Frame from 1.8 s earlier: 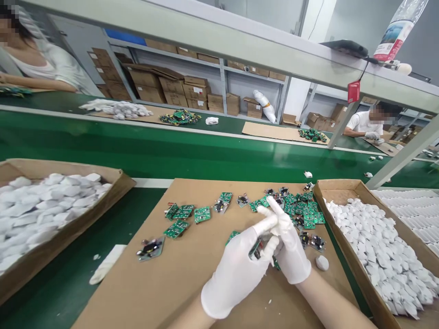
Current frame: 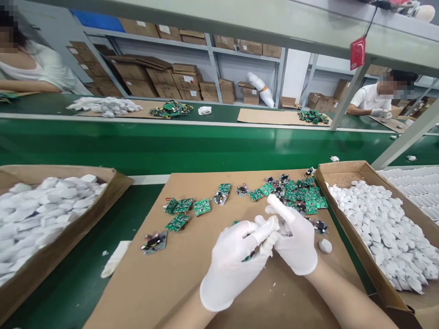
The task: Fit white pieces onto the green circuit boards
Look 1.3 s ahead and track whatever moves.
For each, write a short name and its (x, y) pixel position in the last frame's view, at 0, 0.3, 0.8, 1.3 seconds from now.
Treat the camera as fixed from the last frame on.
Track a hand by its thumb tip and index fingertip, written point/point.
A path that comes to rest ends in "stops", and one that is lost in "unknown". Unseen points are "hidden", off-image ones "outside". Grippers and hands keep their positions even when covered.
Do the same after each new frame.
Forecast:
green circuit board: (250, 255) (252, 257) (256, 259) (240, 277)
left hand: (267, 230)/(276, 223) (277, 250)/(286, 243) (265, 237)/(278, 238) (269, 255)/(274, 227)

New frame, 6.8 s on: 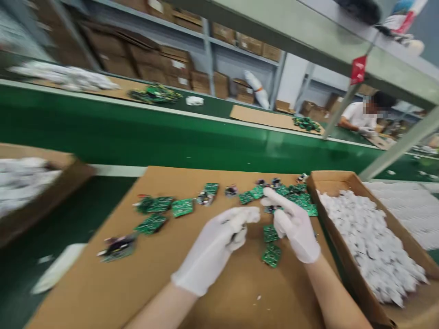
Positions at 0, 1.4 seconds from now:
left hand: (248, 213)/(251, 222) (237, 215)/(255, 209)
right hand: (271, 211)/(262, 192) (250, 233)/(245, 224)

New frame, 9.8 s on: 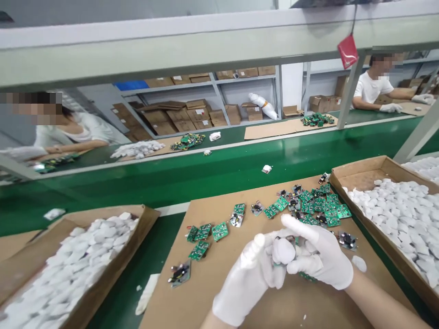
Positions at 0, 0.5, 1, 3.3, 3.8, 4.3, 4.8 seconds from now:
white plastic piece: (283, 250) (282, 253) (285, 245) (284, 253) (285, 246) (281, 243) (292, 175)
left hand: (277, 233)/(283, 260) (273, 232)/(278, 265) (295, 245)/(286, 261) (273, 238)/(278, 257) (271, 227)/(278, 250) (269, 215)/(283, 241) (269, 227)/(272, 214)
right hand: (290, 274)/(280, 219) (286, 269)/(262, 238) (285, 276)/(270, 234) (288, 274)/(283, 235) (285, 264)/(282, 237) (276, 259)/(273, 226) (286, 171)/(289, 168)

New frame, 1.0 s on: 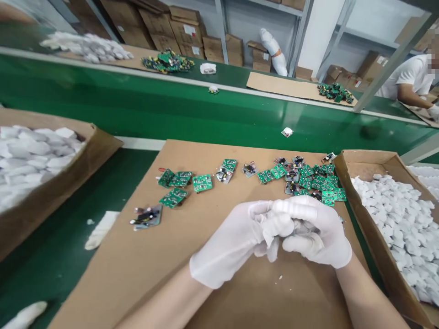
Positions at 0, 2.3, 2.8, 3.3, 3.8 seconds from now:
green circuit board: hidden (281, 236) (281, 225) (275, 221) hidden
white plastic piece: (283, 218) (281, 225) (282, 218) (276, 213) (295, 147)
left hand: (301, 222)/(283, 235) (282, 209)/(280, 231) (279, 195)/(278, 222) (272, 181)/(280, 212) (263, 194)/(267, 180)
right hand: (284, 252)/(272, 203) (290, 253)/(292, 208) (287, 241)/(286, 210) (268, 229)/(270, 194) (293, 140)/(295, 137)

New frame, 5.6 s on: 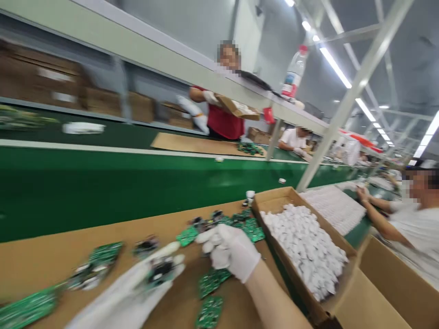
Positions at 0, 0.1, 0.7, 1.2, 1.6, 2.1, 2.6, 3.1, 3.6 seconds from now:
green circuit board: hidden (159, 275) (152, 283) (151, 283) (147, 301) (132, 307) (113, 312) (144, 303) (150, 288)
right hand: (211, 228)/(197, 241) (213, 229)/(199, 237) (209, 245)/(209, 231) (207, 238)/(195, 235) (192, 250)/(185, 245) (159, 302)/(165, 278) (176, 276)/(174, 257) (182, 265)/(181, 253) (182, 262)/(178, 257)

